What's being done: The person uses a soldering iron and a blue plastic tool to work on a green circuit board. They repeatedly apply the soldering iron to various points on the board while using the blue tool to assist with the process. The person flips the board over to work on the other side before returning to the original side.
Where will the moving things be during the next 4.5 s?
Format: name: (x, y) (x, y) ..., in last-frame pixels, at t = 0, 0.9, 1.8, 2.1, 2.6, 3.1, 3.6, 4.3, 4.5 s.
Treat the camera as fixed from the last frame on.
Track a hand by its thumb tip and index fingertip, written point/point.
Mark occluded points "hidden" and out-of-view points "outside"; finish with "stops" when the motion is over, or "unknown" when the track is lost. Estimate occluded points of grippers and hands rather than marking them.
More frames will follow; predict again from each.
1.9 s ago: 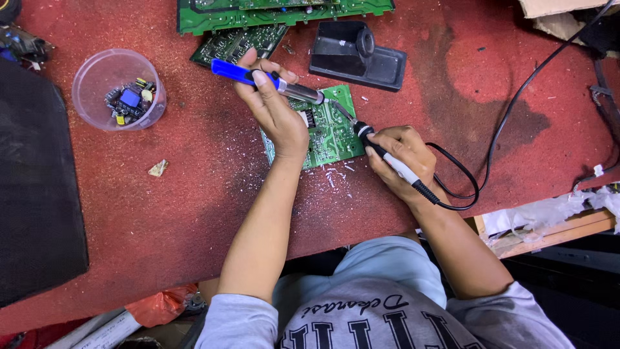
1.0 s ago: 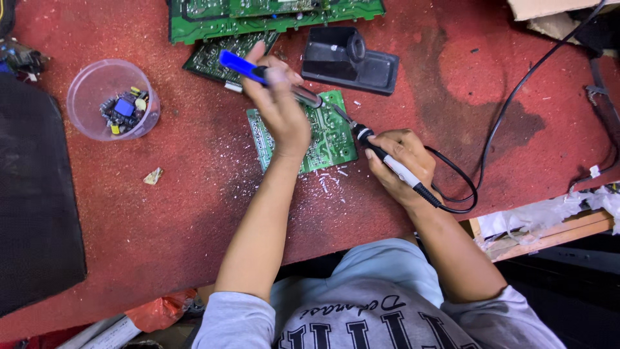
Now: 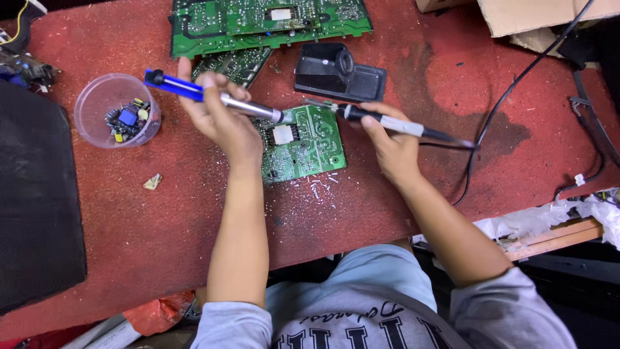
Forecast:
blue and silver desoldering pump: (218, 98) (202, 111) (251, 108) (250, 108) (249, 109) (238, 130) (250, 118) (201, 152) (199, 170)
corded soldering iron: (386, 121) (399, 123) (392, 159) (391, 159) (390, 160) stops
left hand: (208, 78)/(184, 61) (175, 99)/(180, 80) (249, 91)/(240, 78) (249, 91)/(239, 78) (249, 91)/(241, 79) (166, 119)/(232, 134) (222, 88)/(197, 55) (147, 134)/(226, 129) (165, 161)/(227, 150)
right hand: (365, 119)/(365, 107) (392, 113)/(386, 106) (377, 152)/(377, 147) (375, 154)/(377, 148) (373, 153)/(376, 150) (369, 159)/(375, 154) stops

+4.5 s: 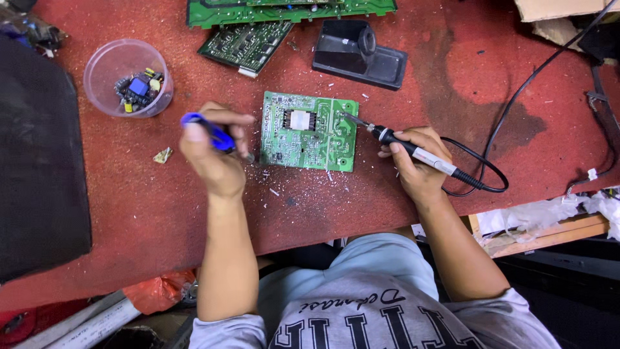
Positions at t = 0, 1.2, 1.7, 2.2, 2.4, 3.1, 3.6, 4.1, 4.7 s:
blue and silver desoldering pump: (221, 140) (176, 105) (241, 101) (247, 84) (266, 86) (276, 87) stops
left hand: (188, 126)/(249, 121) (127, 95)/(154, 67) (204, 78)/(218, 54) (213, 71)/(237, 55) (238, 77)/(263, 68) (256, 77)/(279, 71) (257, 77)/(280, 71) stops

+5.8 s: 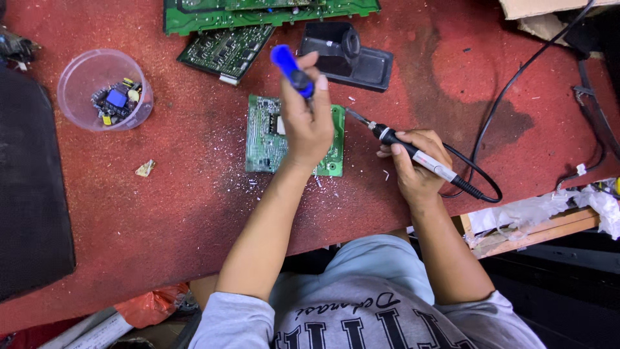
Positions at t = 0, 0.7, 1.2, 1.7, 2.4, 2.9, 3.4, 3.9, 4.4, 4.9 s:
blue and silver desoldering pump: (302, 83) (230, 101) (231, 106) (244, 100) (262, 95) (262, 94) (266, 93) (274, 94) (318, 87) (235, 105)
corded soldering iron: (411, 151) (405, 151) (403, 152) (400, 154) (394, 156) (393, 154) (396, 154) (396, 154) (418, 148) (410, 152)
left hand: (321, 83)/(315, 61) (160, 100)/(229, 87) (188, 85)/(226, 59) (218, 88)/(235, 65) (251, 90)/(258, 66) (250, 90)/(257, 66) (257, 91)/(262, 67) (266, 91)/(271, 66) (334, 92)/(321, 66) (159, 97)/(237, 100)
right hand: (395, 141)/(399, 136) (390, 144)/(393, 138) (387, 145)/(391, 140) (383, 147)/(388, 142) (378, 150)/(382, 143) (377, 149)/(381, 143) (380, 148)/(384, 143) (381, 148)/(385, 143) (405, 139)/(409, 134) (393, 142)/(396, 138)

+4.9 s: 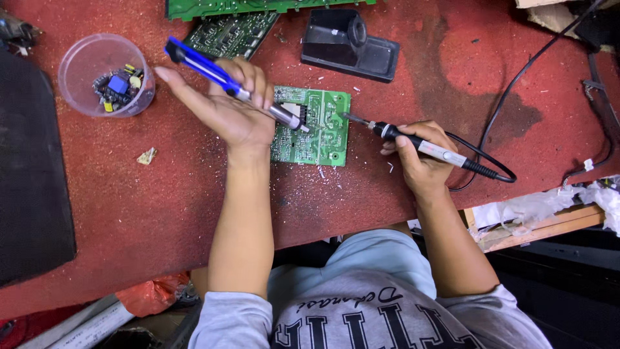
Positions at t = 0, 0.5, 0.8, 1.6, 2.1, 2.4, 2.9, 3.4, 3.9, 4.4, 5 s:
blue and silver desoldering pump: (237, 90) (250, 90) (251, 88) (266, 80) (267, 79) (268, 79) (269, 79) (273, 79) (273, 80) (274, 79) (234, 74)
corded soldering iron: (415, 143) (410, 144) (405, 145) (403, 144) (405, 144) (405, 144) (404, 144) (405, 144) (404, 144) (403, 147) (420, 129)
left hand: (161, 80)/(240, 85) (215, 59)/(237, 28) (230, 67)/(219, 33) (248, 70)/(258, 47) (249, 70)/(262, 47) (254, 71)/(264, 48) (253, 71)/(264, 48) (260, 75)/(268, 50) (259, 74)/(269, 49) (259, 73)/(269, 49) (212, 59)/(227, 41)
right hand: (398, 133)/(400, 129) (392, 136)/(396, 133) (388, 137)/(393, 132) (387, 137)/(390, 132) (389, 135)/(391, 132) (388, 136)/(390, 132) (387, 137)/(389, 132) (389, 137)/(392, 133) (388, 138)/(392, 134) (386, 141)/(390, 136) (412, 122)/(410, 114)

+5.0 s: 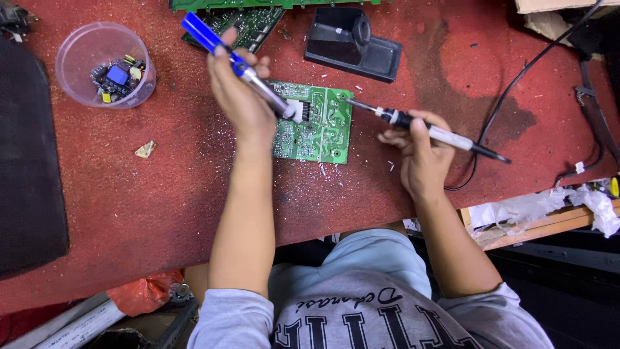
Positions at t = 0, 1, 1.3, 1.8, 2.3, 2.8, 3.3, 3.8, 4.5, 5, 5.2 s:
blue and silver desoldering pump: (240, 68) (226, 84) (209, 74) (250, 74) stops
corded soldering iron: (423, 129) (368, 97) (401, 107) (398, 137) (400, 144) (389, 141) stops
left hand: (219, 52)/(234, 34) (210, 56)/(233, 51) (172, 59)/(194, 34) (227, 64)/(244, 45) (235, 63)/(251, 48) (227, 62)/(243, 46) (227, 63)/(242, 45) (228, 64)/(244, 46) (228, 63)/(243, 46) (229, 63)/(246, 47) (232, 64)/(248, 47)
right hand: (416, 122)/(414, 114) (360, 87)/(354, 81) (396, 98)/(387, 96) (381, 126)/(386, 125) (385, 134)/(390, 134) (373, 131)/(379, 129) (370, 133)/(377, 130) stops

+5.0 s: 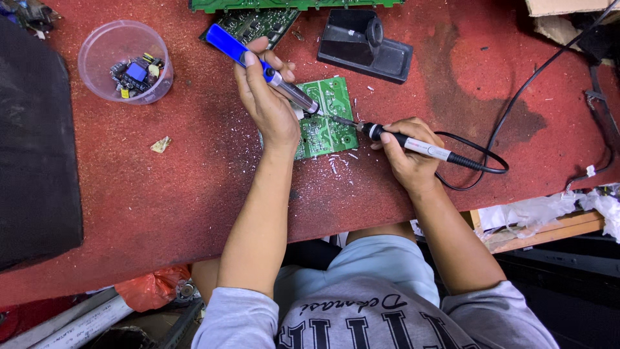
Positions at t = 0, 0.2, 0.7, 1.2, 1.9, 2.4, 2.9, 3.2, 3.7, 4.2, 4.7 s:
corded soldering iron: (399, 141) (399, 141) (397, 144) (392, 152) (389, 156) (389, 156) (389, 155) (389, 155) (388, 158) (393, 151) (397, 144)
left hand: (248, 59)/(263, 45) (251, 60)/(266, 45) (257, 61)/(272, 46) (259, 61)/(274, 46) (258, 61)/(274, 46) (263, 63)/(278, 47) stops
right hand: (383, 132)/(387, 129) (383, 131)/(386, 130) (381, 134)/(386, 132) (375, 142)/(379, 138) (373, 144)/(377, 143) (374, 145)/(378, 143) (373, 145)/(378, 142) (373, 144)/(377, 142) (371, 145)/(377, 142) (378, 142)/(382, 137) (380, 136)/(385, 133)

